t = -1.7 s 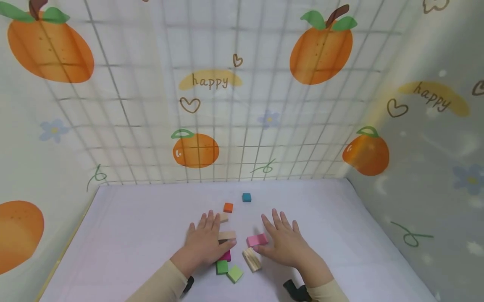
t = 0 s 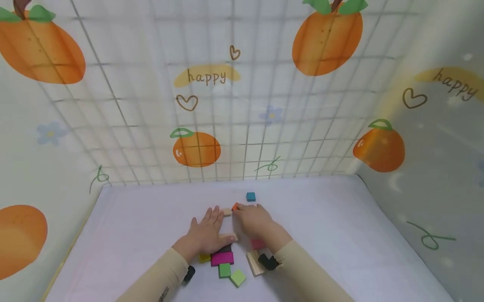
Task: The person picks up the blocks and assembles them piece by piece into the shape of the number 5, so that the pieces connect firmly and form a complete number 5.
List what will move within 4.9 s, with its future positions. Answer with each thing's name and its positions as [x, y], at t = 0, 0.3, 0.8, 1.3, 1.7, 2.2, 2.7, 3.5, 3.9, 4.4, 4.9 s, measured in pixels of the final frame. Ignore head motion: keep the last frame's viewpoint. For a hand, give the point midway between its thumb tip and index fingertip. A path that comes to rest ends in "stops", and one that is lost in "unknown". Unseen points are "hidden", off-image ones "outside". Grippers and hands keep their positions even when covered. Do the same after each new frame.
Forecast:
plain wooden block: [225, 212] [227, 210] [229, 206] [229, 207] [230, 207] [231, 206] [233, 205] [234, 205] [227, 205] stops
yellow block: [204, 257] [204, 257] [204, 257] [204, 257] [204, 257] [204, 257] [204, 257] [204, 257] [204, 257] [200, 239] [199, 239]
right hand: [255, 215] [259, 213] [266, 217] [262, 212] [258, 209] [255, 210] [256, 209] [261, 210] [266, 210] [252, 232] [252, 240]

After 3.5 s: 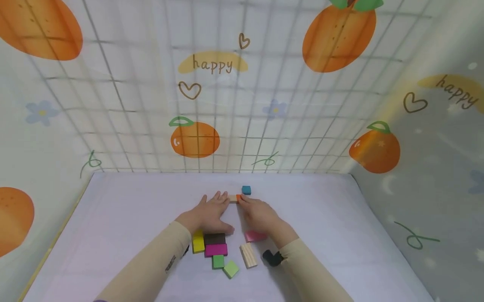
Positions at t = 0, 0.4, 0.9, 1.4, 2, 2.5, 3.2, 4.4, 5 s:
yellow block: [198, 242] [198, 242] [197, 231] [195, 231] [193, 233] [190, 225] [192, 214] [203, 199] [208, 198]
left hand: [248, 211] [240, 213] [226, 249] [221, 248] [219, 257] [225, 239] [224, 225] [228, 209] [232, 210]
right hand: [257, 204] [263, 204] [248, 226] [248, 234] [258, 227] [242, 208] [245, 204] stops

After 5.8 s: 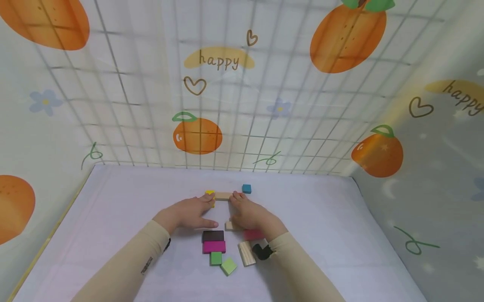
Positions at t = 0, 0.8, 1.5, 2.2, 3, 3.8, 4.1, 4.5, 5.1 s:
dark brown block: [213, 236] [213, 236] [213, 236] [213, 236] [217, 235] [205, 229] [204, 230] [204, 227] [208, 222]
left hand: [233, 210] [231, 210] [230, 209] [231, 207] [232, 240] [223, 241] [220, 237] [223, 242] [229, 240]
right hand: [247, 204] [246, 204] [248, 202] [245, 200] [246, 205] [236, 231] [225, 241] [225, 236] [224, 230]

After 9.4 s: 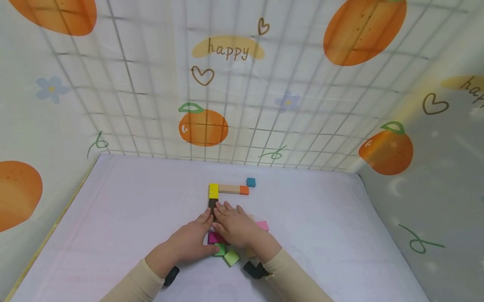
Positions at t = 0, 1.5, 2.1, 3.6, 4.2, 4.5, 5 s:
plain wooden block: hidden [239, 217] [234, 217] [232, 216] [229, 214] stops

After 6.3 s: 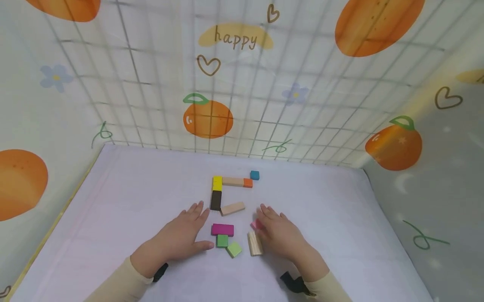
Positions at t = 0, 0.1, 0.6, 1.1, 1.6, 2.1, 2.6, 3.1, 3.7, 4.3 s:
small teal block: [255, 175] [255, 175] [255, 175] [255, 175] [254, 175] [266, 180] [258, 200] [255, 204] [255, 205] [251, 205]
magenta block: [222, 230] [222, 230] [225, 230] [232, 233] [233, 237] [229, 239] stops
small green block: [222, 241] [222, 241] [222, 241] [227, 245] [228, 250] [225, 253] hidden hidden [220, 255] [220, 255]
left hand: [229, 225] [224, 224] [238, 245] [244, 253] [245, 259] [241, 263] unknown
right hand: [271, 218] [275, 220] [282, 225] [269, 221] [270, 176] [283, 182] [276, 203] [272, 204] [270, 206] [268, 206]

